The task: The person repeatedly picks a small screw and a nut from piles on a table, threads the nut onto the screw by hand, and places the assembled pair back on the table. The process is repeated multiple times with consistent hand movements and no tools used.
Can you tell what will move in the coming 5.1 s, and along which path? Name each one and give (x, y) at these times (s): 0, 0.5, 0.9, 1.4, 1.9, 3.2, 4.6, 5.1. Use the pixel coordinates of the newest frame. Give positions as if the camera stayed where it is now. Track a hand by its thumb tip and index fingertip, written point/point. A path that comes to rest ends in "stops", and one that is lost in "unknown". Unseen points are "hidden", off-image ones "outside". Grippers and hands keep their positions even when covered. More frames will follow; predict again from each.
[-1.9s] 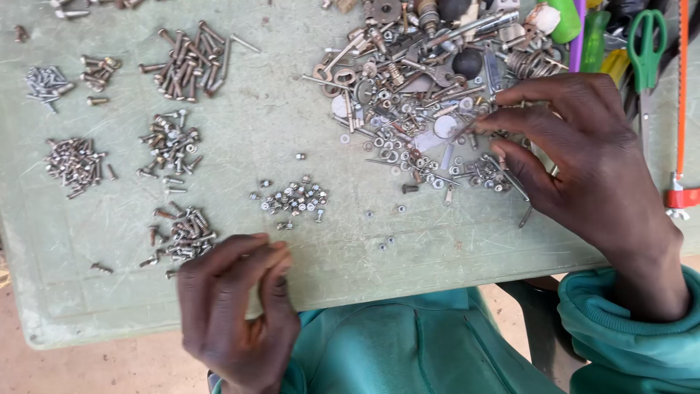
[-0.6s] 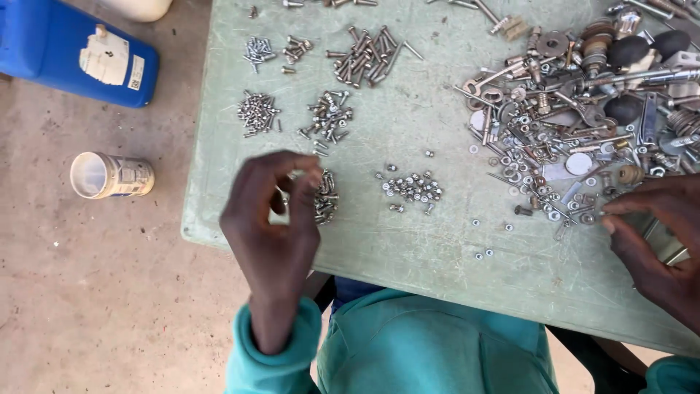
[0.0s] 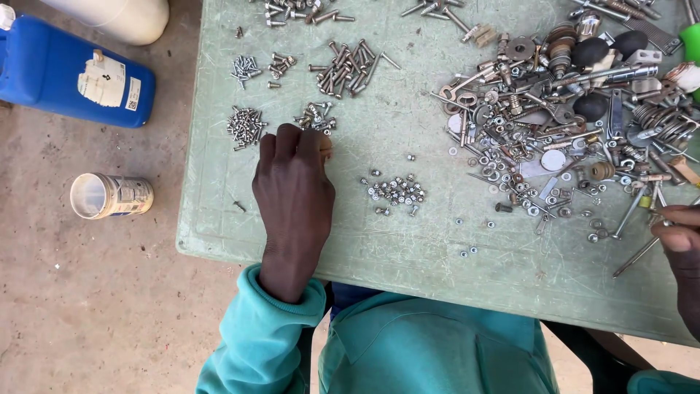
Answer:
small silver screw: hidden hidden (481, 212) (504, 224) (507, 226) (513, 237) (509, 243) (503, 241)
small silver nut: hidden hidden (517, 223) (509, 229) (514, 231) (522, 236) (518, 244) (511, 241)
left hand: (307, 167)/(322, 155) (315, 166)/(330, 156) (464, 211)/(473, 219) (471, 223)/(500, 225) (469, 222)/(474, 254) (499, 231)/(509, 248) (479, 239)/(498, 252) (479, 239)/(495, 254)

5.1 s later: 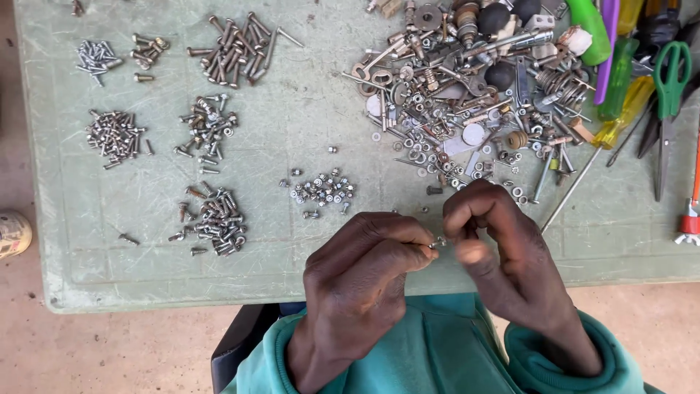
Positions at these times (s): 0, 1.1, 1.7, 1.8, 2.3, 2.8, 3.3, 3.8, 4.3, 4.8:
small silver screw: (433, 245) (427, 257) (424, 256) (420, 253) (419, 261) (410, 253) (405, 251) (404, 247) (404, 246) (252, 173)
small silver nut: (441, 241) (434, 254) (428, 254) (425, 250) (423, 260) (414, 251) (409, 249) (408, 245) (409, 246) (258, 174)
left hand: (409, 246)/(427, 261) (406, 257)/(421, 275) (397, 255)/(408, 275) (393, 252)/(409, 270) (391, 258)/(406, 276) (384, 256)/(393, 275) (379, 254)/(392, 268) (385, 255)/(394, 265) (382, 245)/(392, 265) (223, 183)/(246, 167)
right hand: (475, 246)/(449, 239) (449, 252)/(444, 249) (444, 242)/(443, 246) (441, 230)/(442, 253) (439, 252)/(433, 245) (431, 249)/(430, 250) (423, 235)/(425, 251) (439, 246)/(421, 248) (444, 243)/(435, 249) (516, 188)/(516, 171)

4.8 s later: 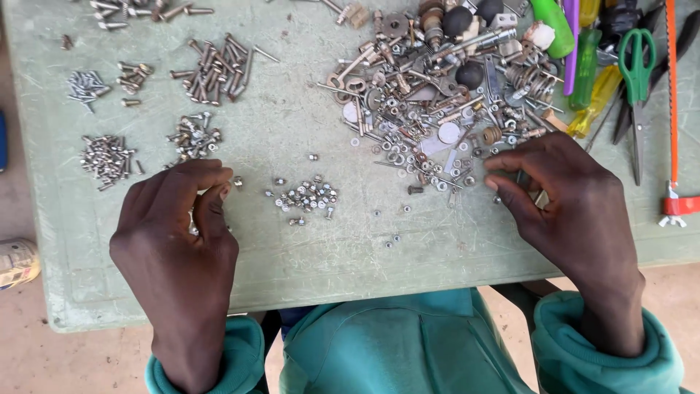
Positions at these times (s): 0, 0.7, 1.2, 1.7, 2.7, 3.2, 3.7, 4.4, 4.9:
small silver nut: (238, 182) (224, 189) stops
small silver screw: hidden hidden (195, 181) (415, 228) (425, 228) (429, 228) (419, 234) stops
small silver nut: hidden (531, 180) (513, 190) (443, 211) (438, 222) (436, 227) (430, 229) (427, 240) (426, 235)
left hand: (205, 192)/(226, 176) (170, 185)/(182, 163) (172, 193)/(189, 171) (409, 227)/(412, 224) (422, 258)/(431, 246) (407, 230)/(425, 226) (396, 237)/(416, 238) (397, 237)/(418, 235) (391, 233)/(413, 236)
right hand: (492, 179)/(491, 162) (521, 189)/(524, 182) (499, 198)/(505, 183) (444, 225)/(447, 203) (450, 235)/(433, 235) (441, 233)/(435, 226) (448, 219)/(442, 241) (443, 248)/(432, 238) (439, 238)/(426, 233)

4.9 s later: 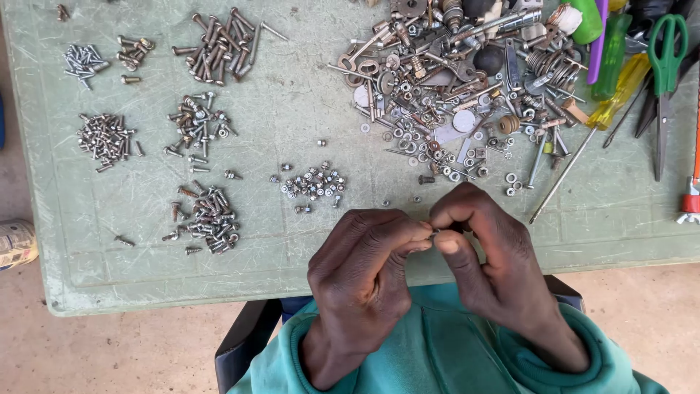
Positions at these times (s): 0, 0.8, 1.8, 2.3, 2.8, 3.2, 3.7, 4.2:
small silver screw: (433, 232) (426, 237) (415, 233) (421, 228) (428, 223) (425, 220) (381, 215) (340, 211)
small silver nut: (437, 231) (431, 236) (420, 233) (427, 228) (433, 222) (429, 220) (386, 215) (343, 211)
left hand: (401, 228)/(424, 232) (397, 229)/(417, 233) (387, 227)/(409, 231) (401, 230)/(428, 236) (401, 215)/(421, 223) (394, 212)/(415, 219) (390, 212)/(409, 221) (317, 207)/(335, 212)
right hand: (451, 235)/(435, 228) (443, 223)/(439, 246) (437, 229)/(429, 239) (450, 226)/(443, 249) (450, 221)/(440, 219) (446, 209)/(434, 226) (434, 214)/(426, 218) (482, 184)/(466, 198)

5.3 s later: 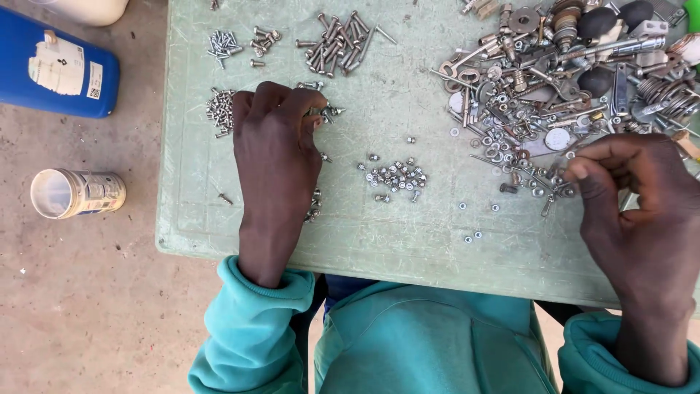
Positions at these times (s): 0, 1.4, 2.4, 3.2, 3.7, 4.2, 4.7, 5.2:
small silver screw: hidden (505, 199) (538, 229) (540, 233) (539, 234) (529, 232) (526, 229) (524, 240)
small silver nut: (570, 156) (565, 196) (536, 234) (545, 234) (542, 235) (531, 231) (527, 232) (528, 240)
left hand: (302, 127)/(321, 105) (504, 204)/(500, 193) (506, 218)/(531, 222) (508, 222)/(534, 229) (512, 225)/(534, 230) (494, 221)/(522, 226) (497, 222)/(520, 221) (486, 232)/(520, 243)
right hand: (576, 160)/(579, 159) (582, 204)/(566, 190) (536, 248)/(543, 226) (579, 238)/(536, 229) (571, 228)/(544, 249) (595, 239)/(527, 256) (529, 242)/(525, 222) (542, 229)/(530, 268)

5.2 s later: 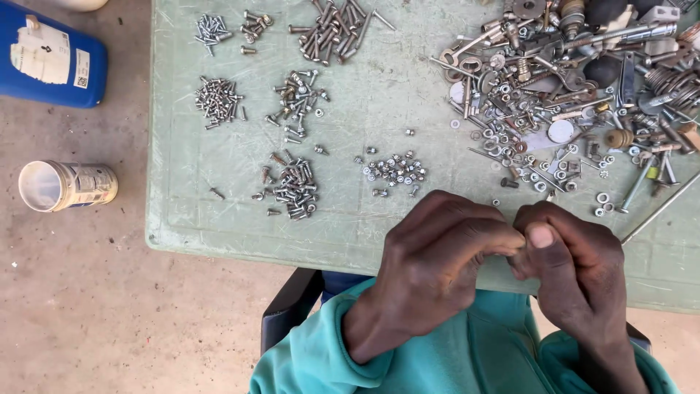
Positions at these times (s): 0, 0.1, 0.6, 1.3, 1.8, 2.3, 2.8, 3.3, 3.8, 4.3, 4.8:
small silver screw: (521, 238) (521, 240) (505, 248) (468, 244) (385, 215) hidden hidden hidden hidden hidden hidden
small silver nut: (525, 237) (525, 239) (512, 247) (476, 241) (389, 214) hidden hidden hidden hidden hidden hidden
small silver screw: hidden hidden hidden hidden hidden hidden (307, 130) (474, 208) (479, 215) (510, 217) (522, 223)
small silver nut: hidden hidden hidden hidden hidden hidden hidden (576, 168) (574, 167) (511, 221) (519, 227)
left hand: (483, 229)/(518, 241) (477, 227)/(513, 244) (473, 227)/(498, 236) (427, 235)/(461, 236) (364, 203)/(373, 210) (272, 151)/(284, 138) (290, 136)/(303, 129) (453, 203)/(469, 202) (473, 215)/(468, 206) (499, 212)/(500, 216) (495, 218)/(515, 230)
right hand: (540, 225)/(526, 265) (538, 232)/(525, 255) (530, 234)/(515, 243) (481, 251)/(474, 224) (419, 201)/(427, 219) (682, 136)/(639, 139) (639, 175)/(637, 164) (580, 171)/(580, 161) (578, 172)/(582, 164) (521, 233)/(522, 214) (531, 231)/(521, 219)

